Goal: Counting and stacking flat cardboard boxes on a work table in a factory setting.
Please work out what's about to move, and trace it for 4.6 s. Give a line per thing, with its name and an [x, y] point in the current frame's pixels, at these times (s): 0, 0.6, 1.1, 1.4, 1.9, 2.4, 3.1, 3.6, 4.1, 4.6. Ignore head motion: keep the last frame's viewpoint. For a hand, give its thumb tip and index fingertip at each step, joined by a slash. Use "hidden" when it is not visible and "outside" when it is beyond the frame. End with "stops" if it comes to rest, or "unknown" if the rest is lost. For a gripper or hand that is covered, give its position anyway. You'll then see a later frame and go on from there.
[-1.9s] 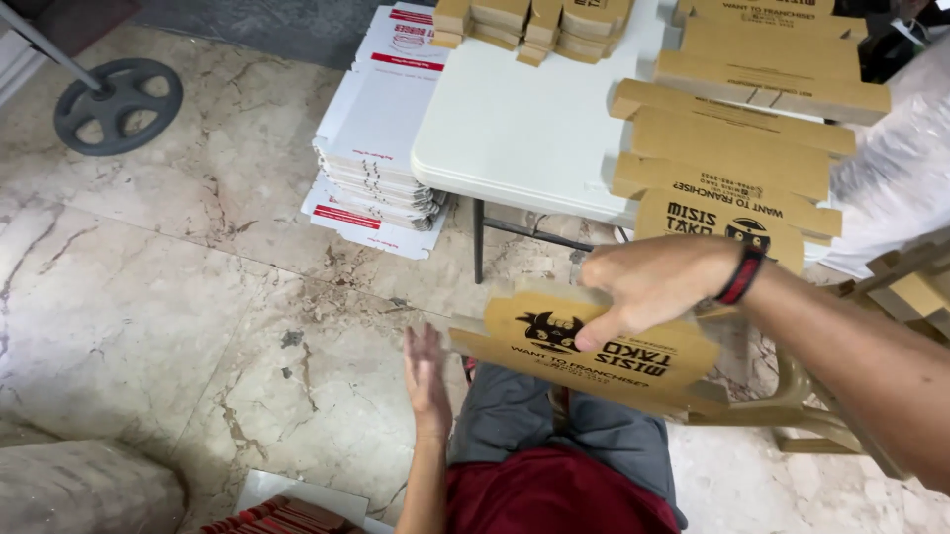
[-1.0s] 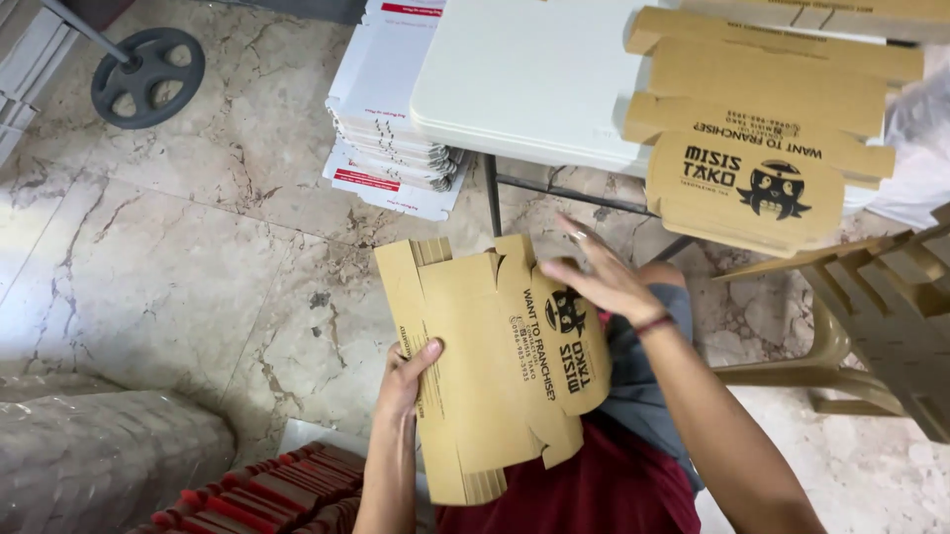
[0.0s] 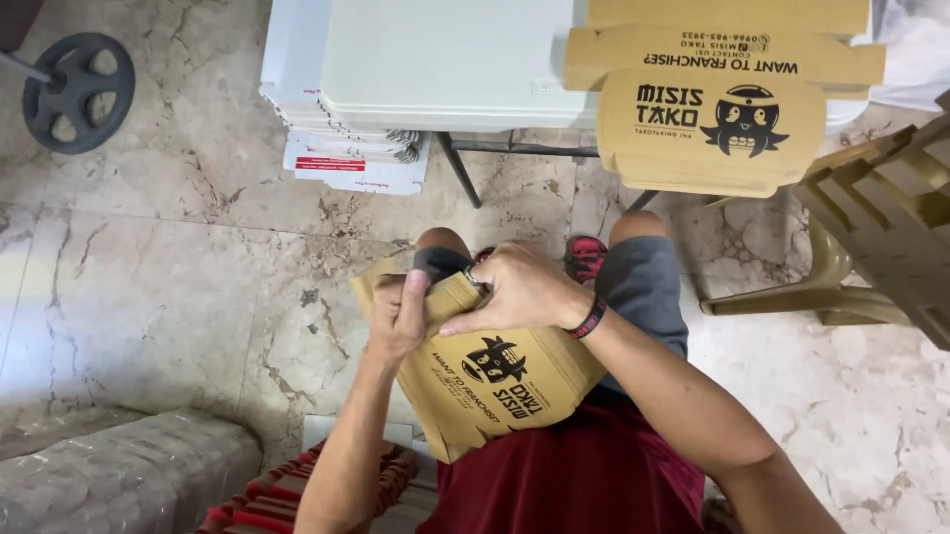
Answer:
bundle of flat brown printed boxes: [482, 363] [480, 375] [499, 389] [499, 395] [501, 397] [495, 385] stops
left hand: [424, 267]/[425, 318] [381, 295]/[399, 340] [356, 316]/[384, 364] [353, 326]/[386, 376] stops
right hand: [441, 326]/[493, 309] [471, 334]/[495, 300] [575, 387]/[555, 378] [569, 391]/[552, 389] [572, 379]/[537, 349] [571, 395]/[536, 352] [567, 387]/[530, 348] [561, 375]/[528, 342] [559, 395]/[524, 350] [559, 387]/[525, 350]

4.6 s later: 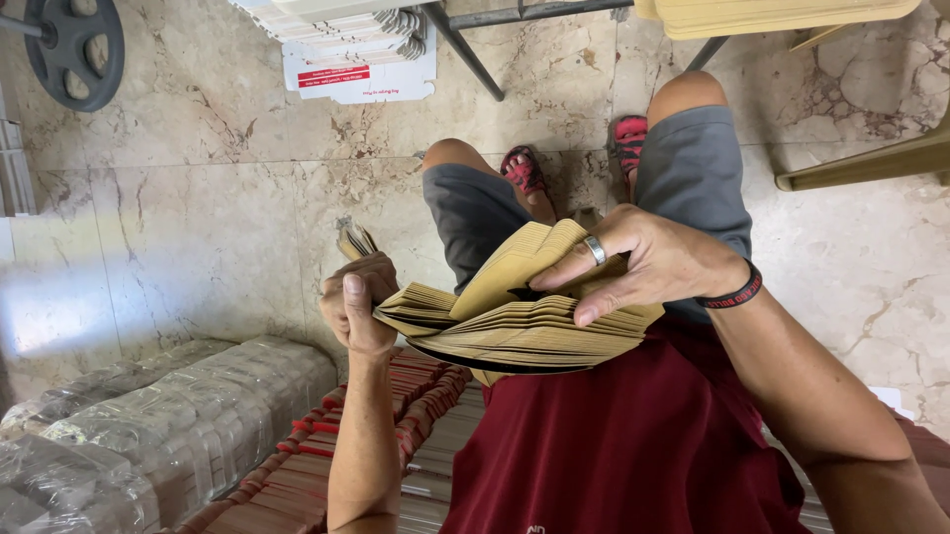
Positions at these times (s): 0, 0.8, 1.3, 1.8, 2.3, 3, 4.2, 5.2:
left hand: [348, 278]/[388, 320] [351, 277]/[390, 319] [352, 277]/[391, 317] [351, 277]/[388, 318] [360, 277]/[385, 318] [357, 278]/[386, 317] [366, 273]/[388, 314] [375, 271]/[388, 313]
right hand: [581, 322]/[537, 283] [586, 297]/[543, 272] [587, 298]/[546, 264] [573, 293]/[530, 277] [583, 357]/[545, 290] [565, 296]/[546, 254] [552, 281]/[517, 278] [560, 279]/[520, 287]

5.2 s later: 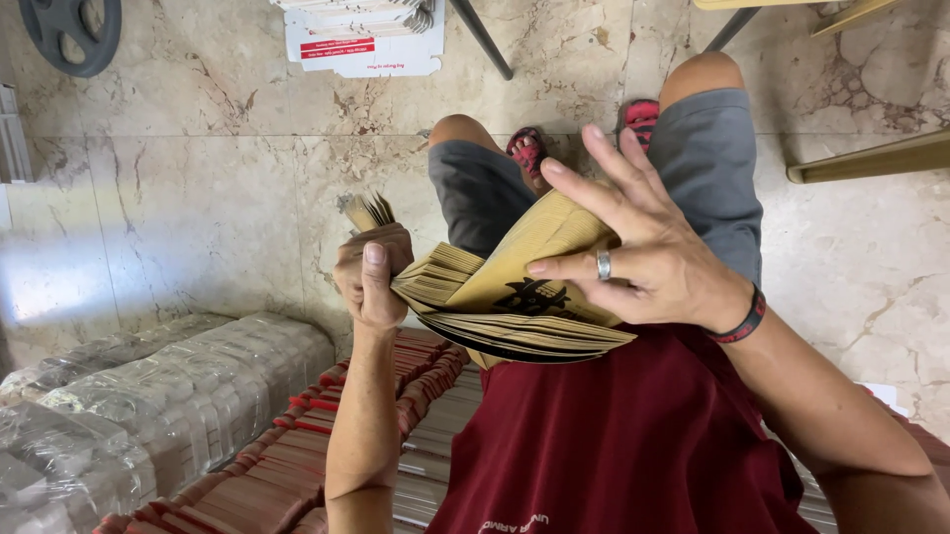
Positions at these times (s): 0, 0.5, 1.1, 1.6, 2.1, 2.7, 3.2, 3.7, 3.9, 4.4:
bundle of flat brown printed boxes: [502, 297] [503, 296] [499, 295] [496, 296] [492, 296] [496, 291] [533, 236] [621, 136] [621, 136] [560, 157]
thin bundle of flat brown printed boxes: hidden hidden hidden hidden hidden hidden hidden [548, 231] [514, 246] outside
left hand: [378, 245]/[390, 289] [379, 245]/[390, 290] [382, 242]/[394, 287] [383, 241]/[394, 286] [390, 242]/[401, 283] [392, 237]/[398, 281] [550, 84]/[543, 142] [445, 156]/[431, 148] [378, 224]/[396, 193] [518, 209]/[481, 181]
right hand: [570, 260]/[529, 266] [564, 321]/[536, 268] [566, 292]/[524, 272] [557, 332]/[528, 274] [561, 336]/[523, 286] [551, 321]/[525, 278] [610, 219]/[644, 193] [651, 215]/[662, 193] [614, 234]/[613, 219] unknown

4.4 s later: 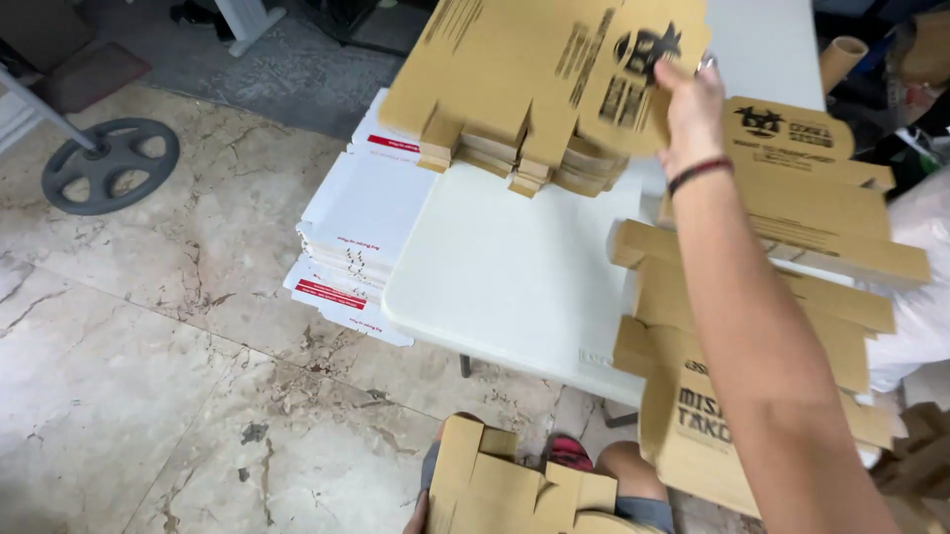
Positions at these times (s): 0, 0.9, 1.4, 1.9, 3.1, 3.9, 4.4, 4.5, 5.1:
bundle of flat brown printed boxes: [512, 497] outside outside outside [720, 336] [721, 360] [726, 357] [730, 364] [704, 342]
thin bundle of flat brown printed boxes: [542, 67] [525, 93] [518, 103] stops
left hand: [456, 530]/[426, 483] outside/[437, 505] outside outside [632, 325]/[624, 305] [617, 382]/[616, 332] [617, 389]/[619, 339] [628, 406]/[612, 322] [684, 293]/[646, 281]
right hand: [658, 73]/[700, 68] [501, 494]/[538, 475] outside/[527, 522] outside [828, 338]/[865, 354] [850, 461]/[874, 442] [856, 463]/[869, 429] [879, 485]/[876, 424] [818, 342]/[827, 348]

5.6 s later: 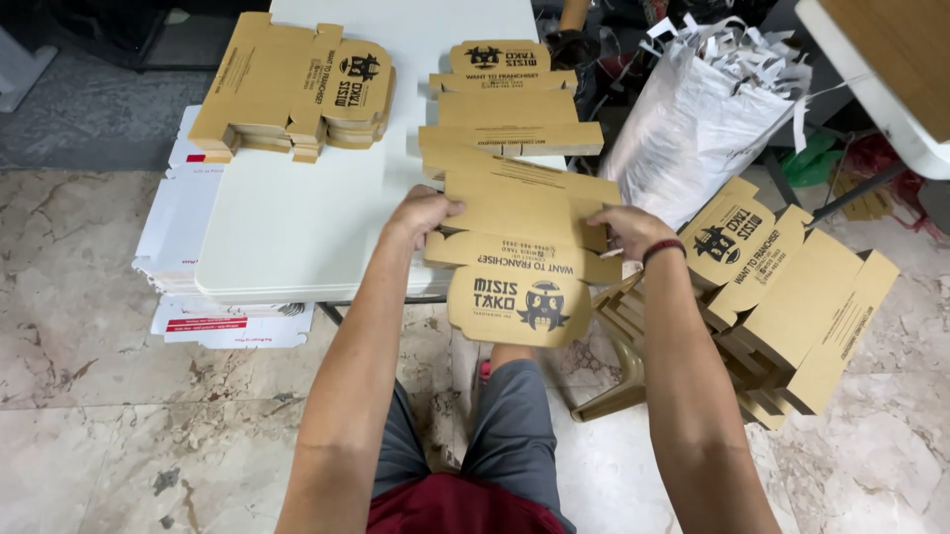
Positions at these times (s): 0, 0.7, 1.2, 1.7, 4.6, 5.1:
bundle of flat brown printed boxes: [522, 240] [500, 162] [499, 167] [504, 168] hidden hidden
stack of flat brown printed boxes: [522, 248] [502, 158] [500, 163] [505, 164] hidden hidden
left hand: [464, 206]/[444, 199] [406, 176]/[391, 136] [412, 213]/[374, 152] [415, 211]/[392, 168] unknown
right hand: [592, 222]/[605, 216] [595, 182]/[602, 177] [583, 217]/[593, 217] [584, 219]/[597, 216] [521, 170]/[525, 176] [556, 157]/[555, 165]

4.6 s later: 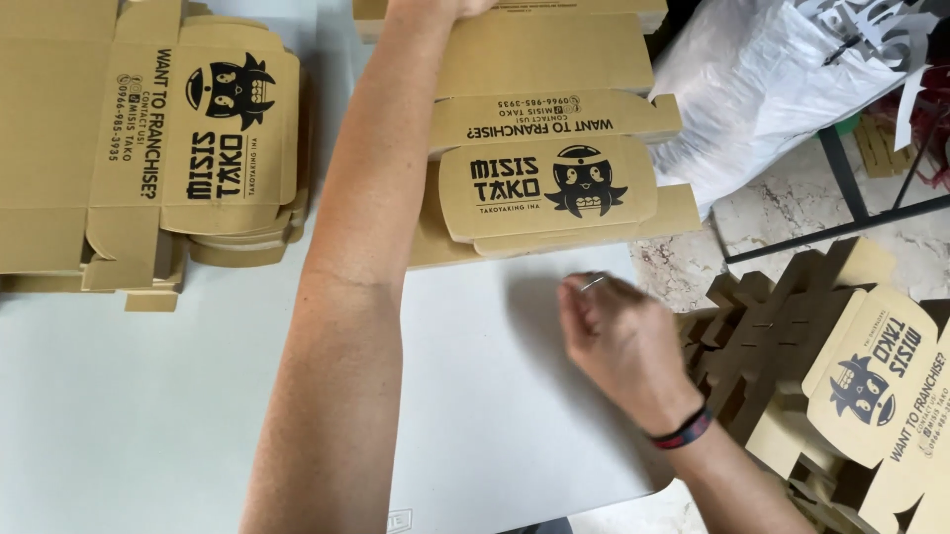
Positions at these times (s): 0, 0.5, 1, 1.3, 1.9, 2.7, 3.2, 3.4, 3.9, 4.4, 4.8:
bundle of flat brown printed boxes: [104, 145] [104, 145] [104, 145] [104, 145] [114, 122] outside outside outside outside outside outside
right hand: [559, 290]/[566, 301] [609, 246]/[605, 255] [570, 277]/[596, 313] [400, 327]/[399, 320] [228, 111]/[306, 109] outside outside outside unknown

